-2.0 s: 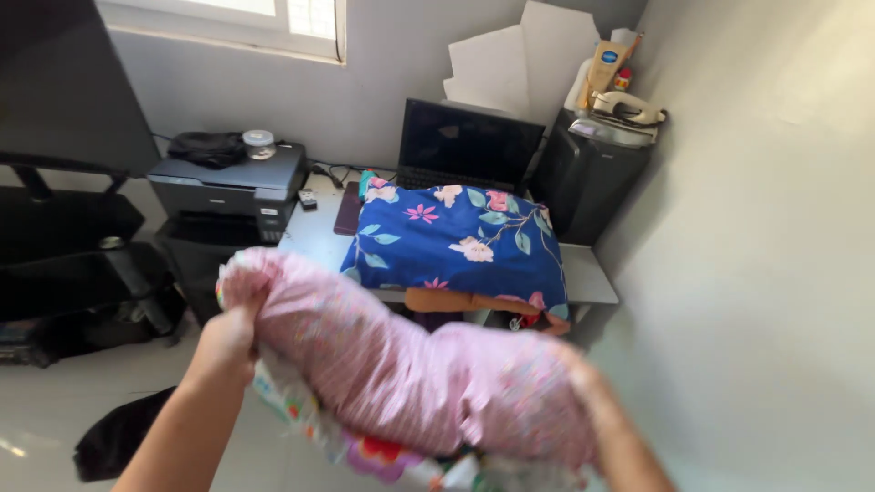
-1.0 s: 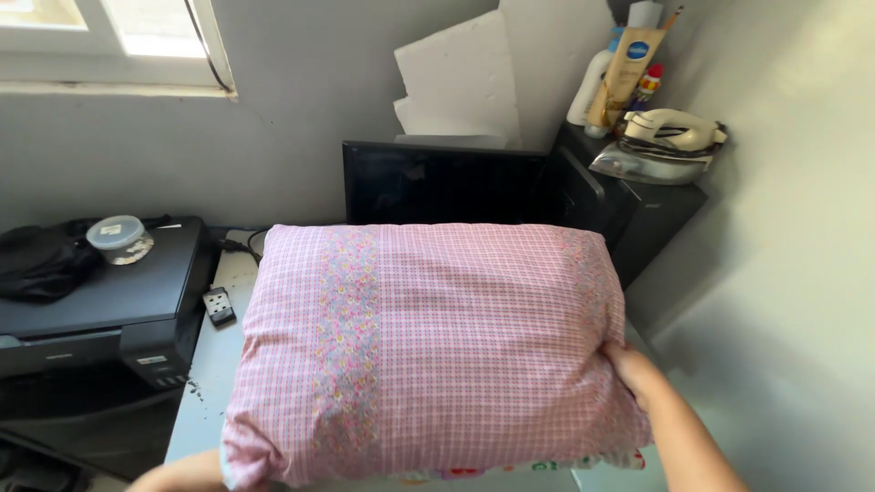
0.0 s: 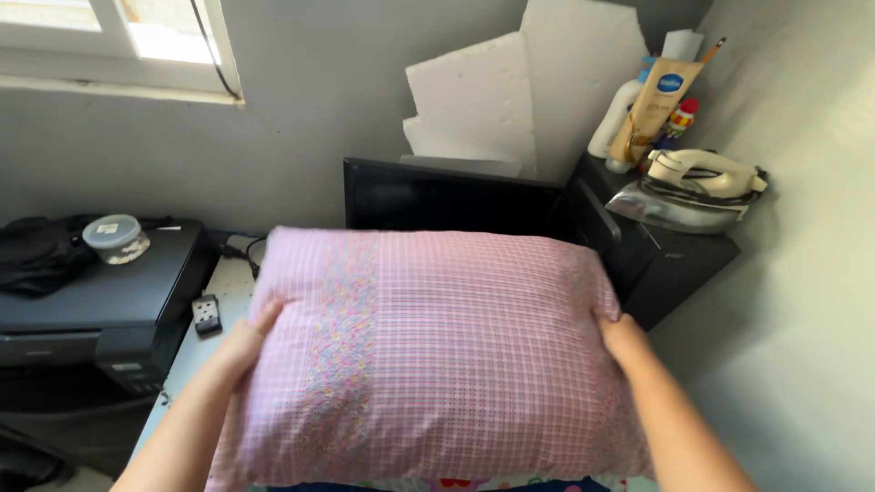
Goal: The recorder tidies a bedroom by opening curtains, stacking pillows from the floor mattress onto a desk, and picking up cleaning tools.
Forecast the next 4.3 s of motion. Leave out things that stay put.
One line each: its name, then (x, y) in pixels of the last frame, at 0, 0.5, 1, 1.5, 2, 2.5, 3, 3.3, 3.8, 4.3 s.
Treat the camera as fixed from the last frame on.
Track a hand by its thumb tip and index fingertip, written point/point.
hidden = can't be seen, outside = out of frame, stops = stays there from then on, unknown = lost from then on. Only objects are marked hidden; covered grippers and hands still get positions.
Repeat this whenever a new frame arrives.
pink checked pillow bundled with a floral pillow: (435, 355) (444, 364) (443, 350) (443, 342) (438, 339) (431, 329) (431, 329) (431, 329) hidden hidden
left hand: (273, 298)/(276, 312) (375, 283)/(350, 246) (389, 272)/(370, 248) (384, 274)/(367, 254) (366, 285)/(355, 260) (289, 421)/(267, 379) outside outside unknown
right hand: (597, 305)/(607, 309) (524, 280)/(547, 249) (523, 277)/(541, 257) (540, 279)/(540, 264) (532, 280)/(535, 261) (533, 272)/(536, 256) (255, 428)/(248, 415) outside outside unknown

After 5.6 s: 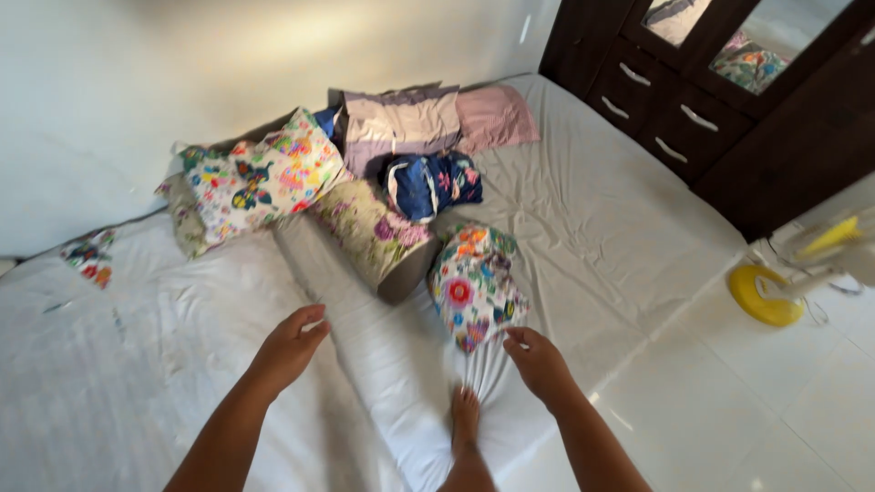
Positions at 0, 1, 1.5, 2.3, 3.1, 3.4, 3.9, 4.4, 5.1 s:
white butterfly and flower print pillow: (479, 284) (479, 284) (484, 291) (554, 158) (469, 135) (447, 169) (485, 116) (478, 173) (552, 226)
left hand: (325, 327)/(321, 312) (407, 258)/(400, 247) (383, 300)/(378, 298) unknown
right hand: (506, 345)/(508, 336) (481, 329)/(478, 347) (478, 347)/(469, 358) (548, 135)/(542, 132) (517, 124)/(563, 62) (497, 117)/(515, 111) (477, 49)/(487, 42) (591, 156)/(602, 150) (621, 305)/(634, 322)

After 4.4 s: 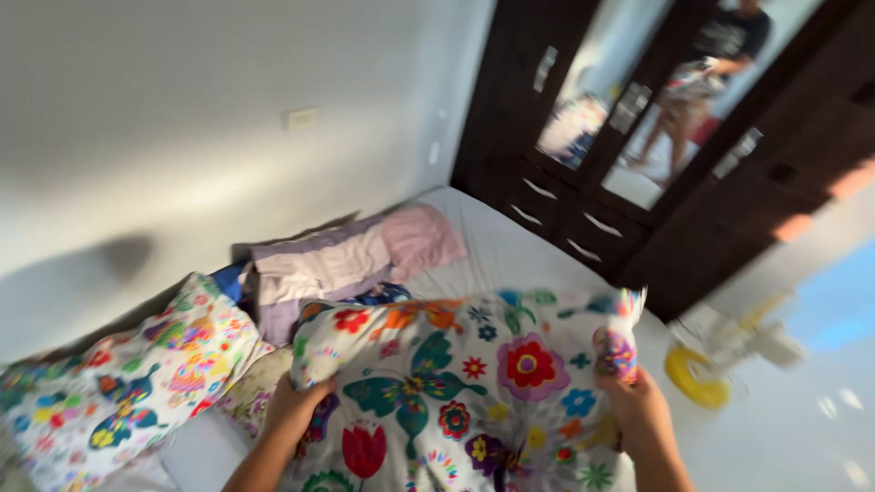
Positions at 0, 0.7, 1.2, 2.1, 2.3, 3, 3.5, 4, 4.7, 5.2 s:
white butterfly and flower print pillow: (465, 396) outside outside hidden hidden hidden hidden hidden hidden hidden
left hand: (339, 379)/(325, 375) (554, 380)/(545, 363) outside unknown
right hand: (604, 380)/(609, 365) outside outside unknown

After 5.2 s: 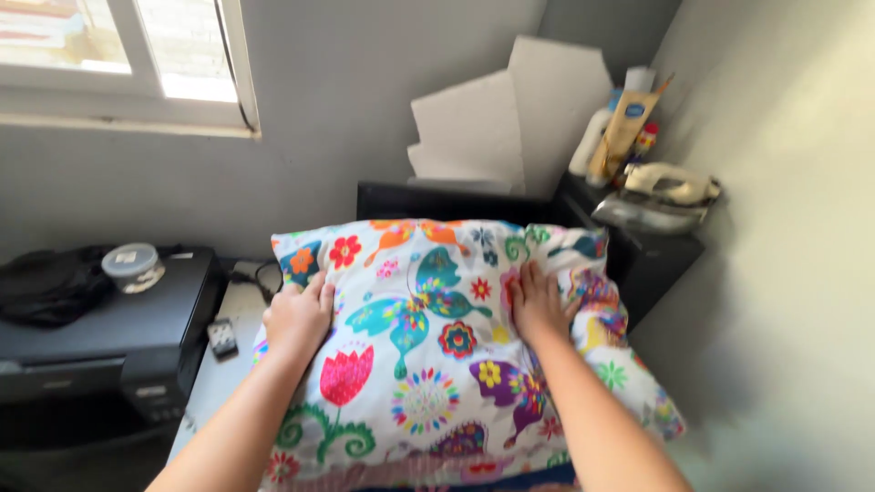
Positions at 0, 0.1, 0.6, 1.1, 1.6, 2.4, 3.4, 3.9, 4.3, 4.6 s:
white butterfly and flower print pillow: (451, 342) (449, 339) (442, 353) (490, 357) hidden hidden hidden hidden hidden hidden
left hand: (331, 286)/(324, 271) (334, 280)/(326, 262) (488, 327)/(486, 275) outside outside unknown
right hand: (515, 284)/(529, 263) (518, 282)/(530, 263) (568, 342)/(585, 324) outside unknown

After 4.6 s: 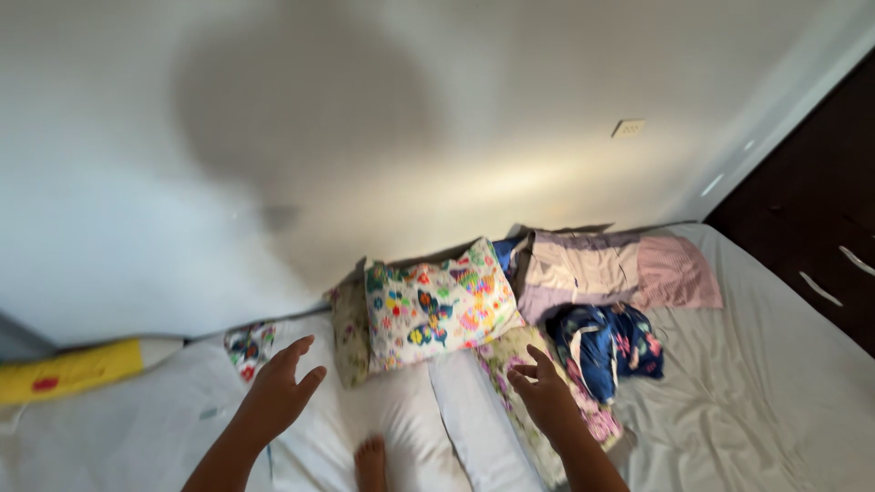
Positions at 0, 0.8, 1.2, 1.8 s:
white butterfly and flower print pillow: (437, 306) (437, 306) (437, 306) (426, 321)
left hand: (323, 369)/(311, 337) (369, 269)/(366, 262) (370, 302)/(364, 293) (395, 339)/(390, 334)
right hand: (511, 373)/(528, 348) (467, 283)/(483, 275) (428, 306)/(437, 283) (474, 305)/(499, 290)

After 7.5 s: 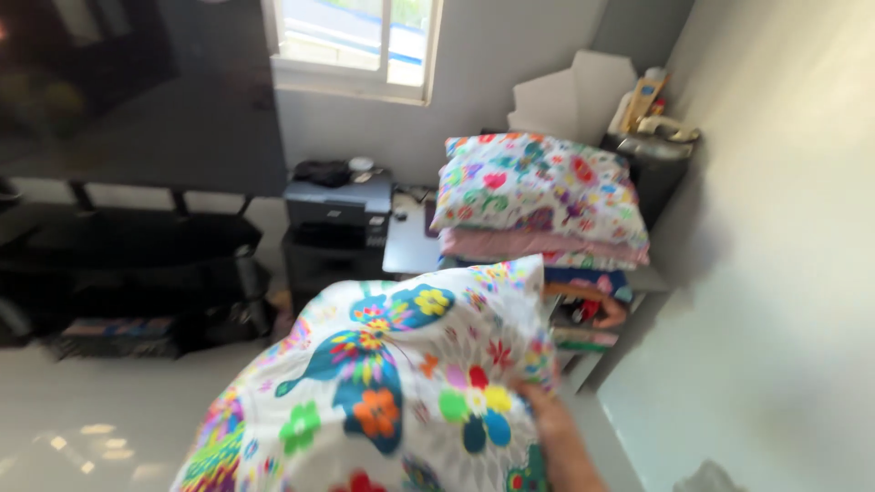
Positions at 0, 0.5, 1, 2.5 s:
white butterfly and flower print pillow: (390, 383) (499, 291) (466, 230) (540, 185)
right hand: (521, 386)/(504, 387) (492, 262)/(487, 261) (550, 176)/(539, 177) (580, 149)/(591, 139)

